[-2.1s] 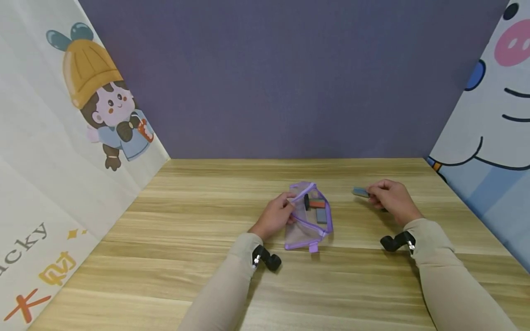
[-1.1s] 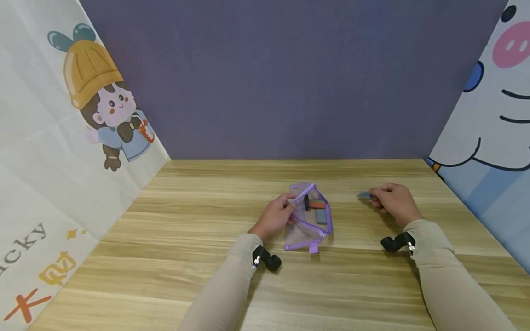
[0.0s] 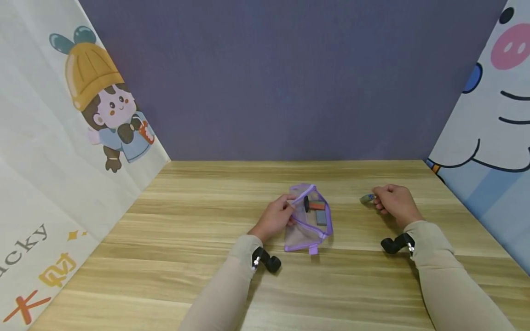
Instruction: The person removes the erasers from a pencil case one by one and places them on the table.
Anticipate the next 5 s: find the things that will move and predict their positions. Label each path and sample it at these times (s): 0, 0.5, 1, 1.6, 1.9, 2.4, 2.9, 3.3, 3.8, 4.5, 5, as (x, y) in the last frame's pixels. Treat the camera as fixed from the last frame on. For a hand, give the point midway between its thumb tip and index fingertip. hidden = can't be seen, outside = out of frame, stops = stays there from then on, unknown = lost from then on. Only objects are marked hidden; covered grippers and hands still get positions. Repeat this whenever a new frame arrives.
right hand: (378, 192) (380, 192) (381, 193) (380, 193) (378, 193) (366, 194) (361, 196) (351, 199) (342, 204) (331, 212) (327, 217)

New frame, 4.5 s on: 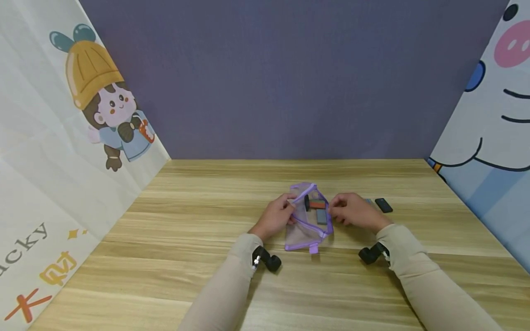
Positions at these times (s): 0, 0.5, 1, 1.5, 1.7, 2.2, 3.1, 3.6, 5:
right hand: (332, 212) (328, 216) (325, 218) (324, 218) (324, 218) (321, 220) (323, 220) (324, 218) (335, 211)

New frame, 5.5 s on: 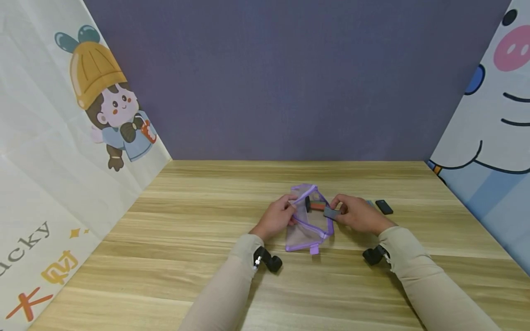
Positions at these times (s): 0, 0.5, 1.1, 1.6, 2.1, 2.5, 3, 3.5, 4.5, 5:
right hand: (337, 215) (337, 214) (339, 207) (339, 206) (338, 205) (338, 206) (337, 204) (338, 205) (341, 208) (344, 207)

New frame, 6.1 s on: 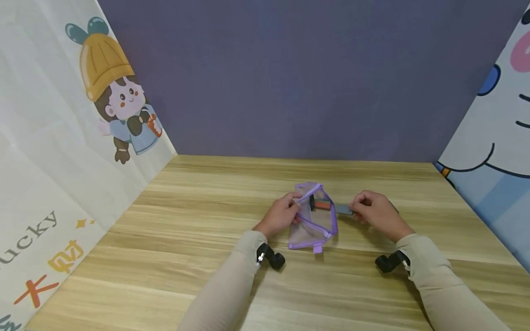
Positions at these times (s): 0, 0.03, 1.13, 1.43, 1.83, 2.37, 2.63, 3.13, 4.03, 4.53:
wide gray-blue eraser: (344, 210) (345, 210) (356, 209) (361, 207) (365, 207) (369, 208) (372, 209) (376, 211) (383, 218) (385, 218)
right hand: (355, 207) (355, 207) (367, 203) (371, 202) (376, 202) (379, 202) (381, 202) (386, 204) (391, 211) (393, 212)

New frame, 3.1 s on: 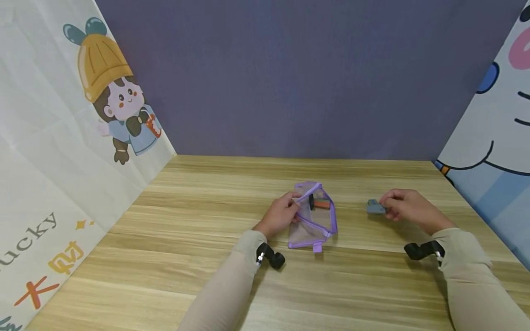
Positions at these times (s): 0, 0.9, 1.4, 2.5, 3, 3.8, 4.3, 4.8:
wide gray-blue eraser: (376, 210) (383, 217) (384, 216) (392, 222) stops
right hand: (385, 202) (390, 210) (392, 211) (391, 203) (382, 204) (374, 204) (366, 205) (354, 203)

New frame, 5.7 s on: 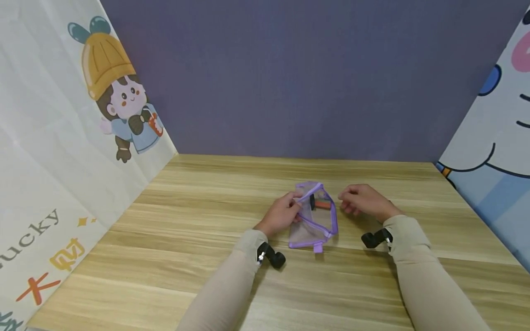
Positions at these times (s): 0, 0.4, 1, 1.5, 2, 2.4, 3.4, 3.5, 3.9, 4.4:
right hand: (343, 199) (339, 199) (334, 197) (327, 201) (321, 206) (318, 205) (313, 207) (312, 206) (316, 204) (316, 202)

